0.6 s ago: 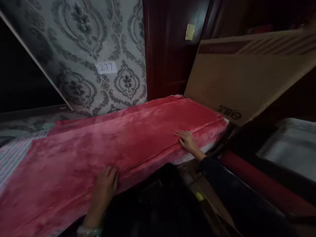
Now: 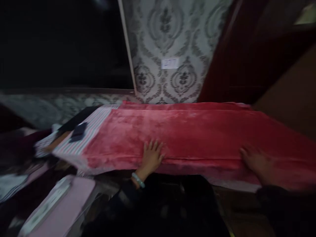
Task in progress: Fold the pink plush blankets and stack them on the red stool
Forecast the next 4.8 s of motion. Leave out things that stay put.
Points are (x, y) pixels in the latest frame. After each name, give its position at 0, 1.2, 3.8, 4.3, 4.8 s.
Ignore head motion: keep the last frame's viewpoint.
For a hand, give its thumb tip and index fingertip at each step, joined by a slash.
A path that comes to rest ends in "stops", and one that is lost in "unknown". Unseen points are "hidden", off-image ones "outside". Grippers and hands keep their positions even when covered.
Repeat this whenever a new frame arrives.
pink plush blanket: (190, 134) (165, 139) (175, 119) (177, 125) (179, 132)
left hand: (162, 155)/(163, 146) (92, 147)/(90, 152) (114, 108)/(112, 109) unknown

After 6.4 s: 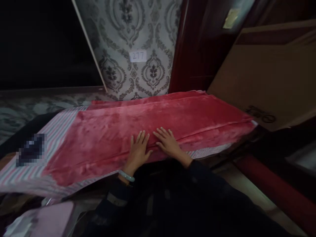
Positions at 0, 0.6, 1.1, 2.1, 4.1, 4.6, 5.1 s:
right hand: (157, 144)/(153, 135) (181, 129)/(182, 124) (184, 116)/(189, 111) (206, 117)/(216, 115) (186, 126)/(181, 120) unknown

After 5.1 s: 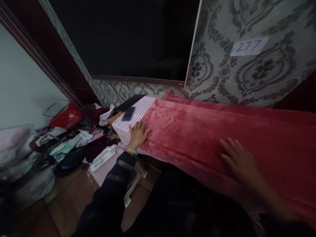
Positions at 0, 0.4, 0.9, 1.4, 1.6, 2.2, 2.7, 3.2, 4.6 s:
pink plush blanket: (230, 137) (230, 137) (225, 136) (247, 144) (268, 150) (253, 141) (262, 141) (277, 146) (285, 154)
left hand: (148, 130)/(145, 124) (141, 130)/(139, 124) (139, 123)/(135, 126) (152, 107)/(151, 107) (197, 124)/(196, 123) (195, 150)/(200, 148) (200, 147)/(211, 142) (216, 160)/(223, 159) (192, 144)/(192, 135)

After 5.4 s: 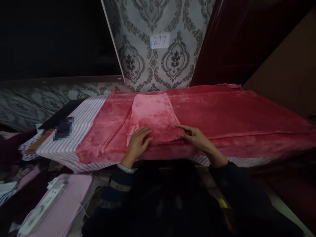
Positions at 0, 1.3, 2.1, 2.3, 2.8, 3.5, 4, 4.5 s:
left hand: (151, 138)/(152, 132) (157, 137)/(159, 131) (147, 121)/(147, 121) (146, 119)/(147, 113) (153, 130)/(152, 129) (150, 135)/(151, 127) (166, 138)/(167, 134) (170, 132)/(172, 132)
right hand: (179, 135)/(174, 126) (181, 135)/(175, 132) (179, 136)/(174, 135) (176, 129)/(178, 132) (175, 130)/(173, 130) (176, 132)/(174, 133) (181, 137)/(176, 137) (178, 136)/(173, 135)

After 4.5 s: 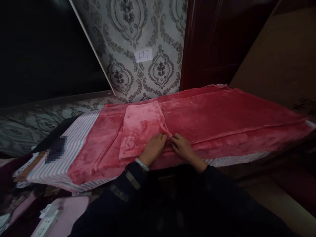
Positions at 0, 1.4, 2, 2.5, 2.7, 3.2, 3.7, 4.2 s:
left hand: (162, 140)/(165, 140) (139, 151)/(138, 148) (135, 155)/(136, 152) (133, 153)/(136, 151) (131, 153)/(135, 152) (136, 140)/(140, 135) (152, 107)/(153, 107) (154, 104)/(154, 106)

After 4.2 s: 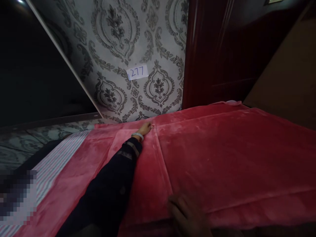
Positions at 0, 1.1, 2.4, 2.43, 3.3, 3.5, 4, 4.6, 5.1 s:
left hand: (153, 126)/(152, 128) (132, 144)/(129, 136) (133, 142)/(129, 135) (133, 142)/(129, 135) (133, 176)/(135, 159) (131, 186)/(136, 171) (129, 209)/(145, 193) (124, 222)/(133, 196) (117, 227)/(124, 202)
right hand: (176, 210)/(164, 205) (140, 142)/(145, 131) (146, 138)/(150, 131) (146, 138)/(150, 131) (154, 173)/(150, 159) (160, 179)/(156, 165) (170, 204)/(156, 194) (163, 207)/(155, 193) (166, 218)/(158, 197)

